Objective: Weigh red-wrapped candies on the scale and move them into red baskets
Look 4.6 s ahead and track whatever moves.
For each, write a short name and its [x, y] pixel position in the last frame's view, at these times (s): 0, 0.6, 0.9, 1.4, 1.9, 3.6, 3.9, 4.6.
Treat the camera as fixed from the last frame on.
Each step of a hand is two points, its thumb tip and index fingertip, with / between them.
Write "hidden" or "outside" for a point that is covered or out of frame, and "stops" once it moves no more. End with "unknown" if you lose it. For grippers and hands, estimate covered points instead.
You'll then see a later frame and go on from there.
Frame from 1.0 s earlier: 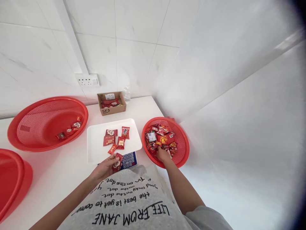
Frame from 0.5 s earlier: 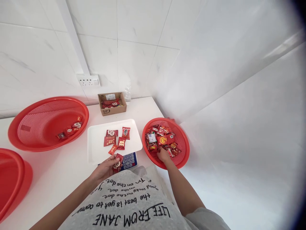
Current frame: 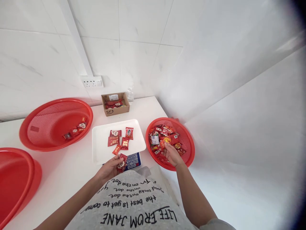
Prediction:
red plastic basket: [56, 124] [56, 124] [56, 124] [56, 124] [56, 124] [56, 124] [47, 134] outside
red candy with black character: [129, 133] [129, 133] [129, 133] [129, 133] [137, 133] hidden hidden hidden
dark red candy with white emblem: [122, 162] [110, 159] [114, 160] [143, 156] [148, 158] hidden hidden [153, 150]
small orange-red candy: [163, 144] [141, 150] [140, 151] [142, 150] [149, 150] hidden hidden hidden
left hand: [125, 159]/[124, 156] [113, 157]/[113, 154] [118, 157]/[117, 155] [130, 140]/[131, 134] [134, 132]/[136, 133] [36, 154]/[48, 142] [9, 168]/[30, 155] [1, 165]/outside
right hand: [164, 143]/[161, 143] [139, 151]/[139, 152] [138, 153]/[139, 152] [142, 150]/[141, 150] [150, 150]/[148, 149] unknown

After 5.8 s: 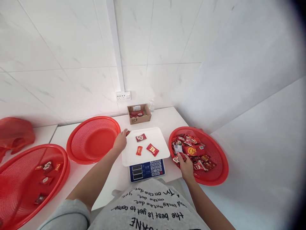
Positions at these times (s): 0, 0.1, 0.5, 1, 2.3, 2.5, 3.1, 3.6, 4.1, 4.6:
flat red candy with beige back: [127, 133] [118, 130] [92, 147] stops
red candy with black character: hidden hidden hidden hidden hidden hidden [156, 147] [147, 150] [148, 152] [141, 140]
red candy with yellow print: [153, 149] [153, 149] [153, 149] [153, 149] [155, 151] [142, 140] [108, 138] stops
small orange-red candy: [139, 151] [139, 151] [139, 149] [108, 134] stops
dark red candy with white emblem: [176, 159] [176, 159] [175, 159] [175, 159] [175, 160] [175, 161] [162, 148] [155, 156] [156, 161] [155, 164]
small orange-red candy: hidden hidden hidden hidden hidden hidden hidden hidden [156, 152] [154, 159]
left hand: [122, 138]/[126, 130] [115, 135]/[117, 128] [141, 151]/[143, 148] [129, 138]/[129, 135] [151, 152]/[156, 149] [137, 144]/[141, 139] [149, 148]/[151, 146] [150, 148]/[150, 148] [153, 153]/[152, 151] [145, 154]/[145, 151]
right hand: [178, 153]/[177, 154] [178, 153]/[178, 153] [178, 153]/[178, 153] [178, 153]/[178, 153] [178, 153]/[178, 152] [178, 154]/[178, 153] [164, 140]/[162, 142] [155, 148]/[152, 147] [151, 153]/[151, 152] [150, 164]/[150, 156]

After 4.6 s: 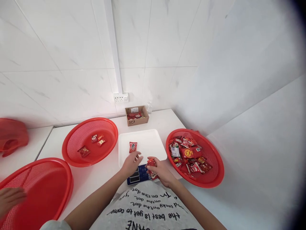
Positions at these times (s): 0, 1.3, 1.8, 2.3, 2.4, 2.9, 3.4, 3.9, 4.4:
dark red candy with white emblem: [152, 167] [153, 169] [142, 158] [139, 152] stops
small orange-red candy: [151, 162] [147, 140] stops
small yellow and red candy: hidden hidden hidden hidden hidden hidden hidden [180, 155] [152, 154]
left hand: [142, 157]/[142, 154] [150, 157]/[150, 153] [140, 155]/[138, 156] [140, 162]/[141, 160] [142, 165]/[143, 165] [141, 169]/[142, 169] [139, 170]/[141, 170] [138, 170]/[140, 170] [138, 172]/[139, 172]
right hand: [147, 167]/[147, 159] [151, 168]/[152, 164] [152, 164]/[152, 161] [184, 168]/[183, 164] [183, 169]/[182, 164] [175, 161]/[177, 158] [177, 166]/[174, 163] [176, 157]/[178, 159] [152, 152]/[152, 151]

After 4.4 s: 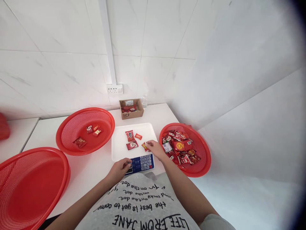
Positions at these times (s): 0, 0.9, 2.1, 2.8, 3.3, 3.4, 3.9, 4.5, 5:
small yellow and red candy: [145, 147] [140, 142] [138, 136] stops
red candy with white label: hidden hidden hidden [161, 147] [144, 141] stops
left hand: [130, 164]/[132, 164] [145, 155]/[145, 146] [122, 155]/[121, 147] [130, 158]/[131, 154] [127, 161]/[130, 157] [127, 159]/[130, 156] [135, 150]/[138, 144] [138, 144]/[137, 134] [133, 145]/[130, 142]
right hand: [145, 145]/[146, 144] [165, 159]/[166, 155] unknown

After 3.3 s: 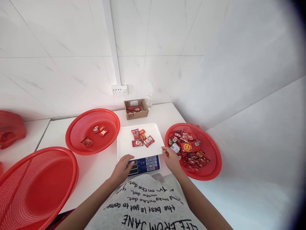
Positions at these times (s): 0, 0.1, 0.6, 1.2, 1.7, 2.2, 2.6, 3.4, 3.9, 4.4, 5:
red plastic basket: [93, 131] [93, 131] [93, 131] [93, 131] [93, 131] [93, 131] [93, 131] [93, 131] [93, 131] [83, 130] [72, 129]
red candy with black character: [136, 134] [136, 134] [136, 134] [135, 132] [130, 137] hidden hidden [81, 157] [65, 169] [84, 149] [84, 149]
dark red candy with white emblem: [137, 143] [137, 143] [139, 142] [139, 144] [139, 144] [138, 144] [134, 143] [76, 154] [73, 163] [70, 172] [70, 172]
left hand: [132, 161]/[135, 158] [132, 160]/[135, 156] [140, 150]/[143, 145] [143, 144]/[141, 134] [138, 146]/[135, 142] [137, 147]/[138, 142] [133, 144]/[134, 143] [77, 153]/[69, 150] [62, 161]/[54, 160] unknown
right hand: [163, 151]/[161, 147] [168, 154]/[167, 150] [171, 159]/[172, 154] stops

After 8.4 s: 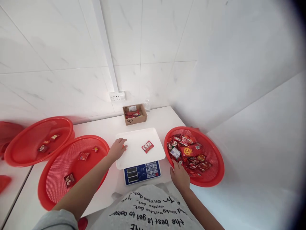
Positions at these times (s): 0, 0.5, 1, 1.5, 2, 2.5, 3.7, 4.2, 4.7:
small orange-red candy: [123, 142] [115, 142] [91, 151] stops
red candy with white label: [148, 146] [148, 146] [147, 146] [119, 148] [96, 164] stops
left hand: [125, 145]/[127, 140] [115, 147]/[119, 145] [144, 150]/[143, 142] [120, 152]/[121, 145] [110, 167]/[106, 158] [117, 163]/[113, 154] [138, 158]/[135, 148] [143, 159]/[140, 150] [146, 161]/[144, 152]
right hand: [173, 167]/[172, 160] [173, 167]/[172, 160] [173, 168]/[172, 160] [173, 167]/[172, 160] [171, 164]/[172, 159] [172, 153]/[168, 150] unknown

